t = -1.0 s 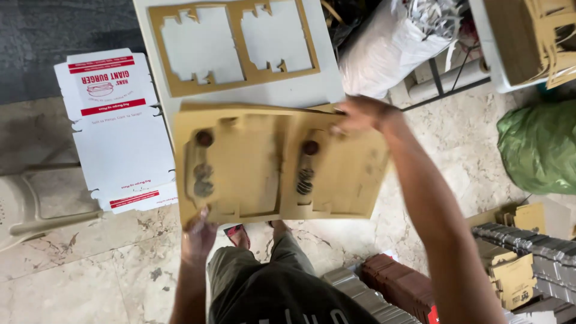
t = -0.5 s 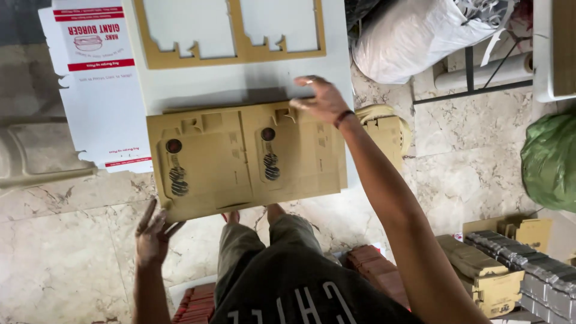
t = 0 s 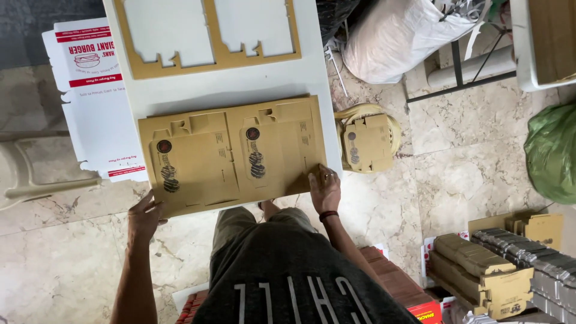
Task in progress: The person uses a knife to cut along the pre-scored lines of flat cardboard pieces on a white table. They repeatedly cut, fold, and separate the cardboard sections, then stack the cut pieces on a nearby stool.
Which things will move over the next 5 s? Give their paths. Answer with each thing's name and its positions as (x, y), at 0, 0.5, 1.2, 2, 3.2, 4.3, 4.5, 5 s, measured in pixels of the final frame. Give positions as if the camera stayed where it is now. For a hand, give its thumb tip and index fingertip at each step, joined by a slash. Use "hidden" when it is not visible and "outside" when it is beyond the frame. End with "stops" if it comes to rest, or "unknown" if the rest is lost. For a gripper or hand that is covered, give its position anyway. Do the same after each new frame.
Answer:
printed brown die-cut cardboard sheets: (234, 157) (238, 166) (234, 154) (236, 158) (231, 156) (255, 135) (257, 132) (260, 140)
left hand: (165, 203)/(152, 189) (168, 209)/(157, 195) (176, 186)/(150, 168) (284, 166)/(305, 142) (290, 157)/(305, 150) (300, 147)/(322, 135) (296, 115)/(308, 86) (293, 110)/(301, 97)
right hand: (311, 174)/(322, 168) (323, 187)/(331, 187) (325, 158)/(326, 162) (308, 117)/(319, 120) (315, 159)/(324, 160) (307, 171)/(301, 183) (307, 166)/(300, 181) (303, 170)/(297, 186)

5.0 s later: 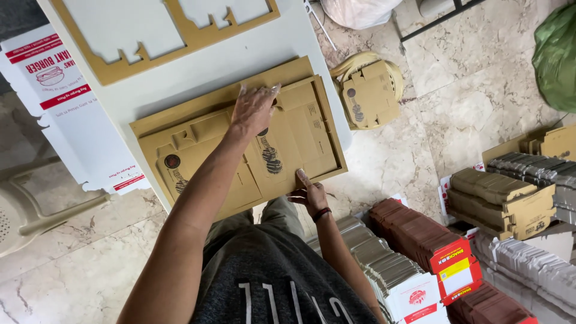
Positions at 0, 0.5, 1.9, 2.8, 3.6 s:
left hand: (271, 107)/(275, 90) (289, 162)/(312, 138) (305, 155)/(303, 140) (282, 157)/(299, 148) (300, 144)/(302, 129)
right hand: (297, 169)/(296, 185) (298, 169)/(295, 181) (291, 166)/(294, 182) (293, 169)/(300, 169) (295, 164)/(302, 166)

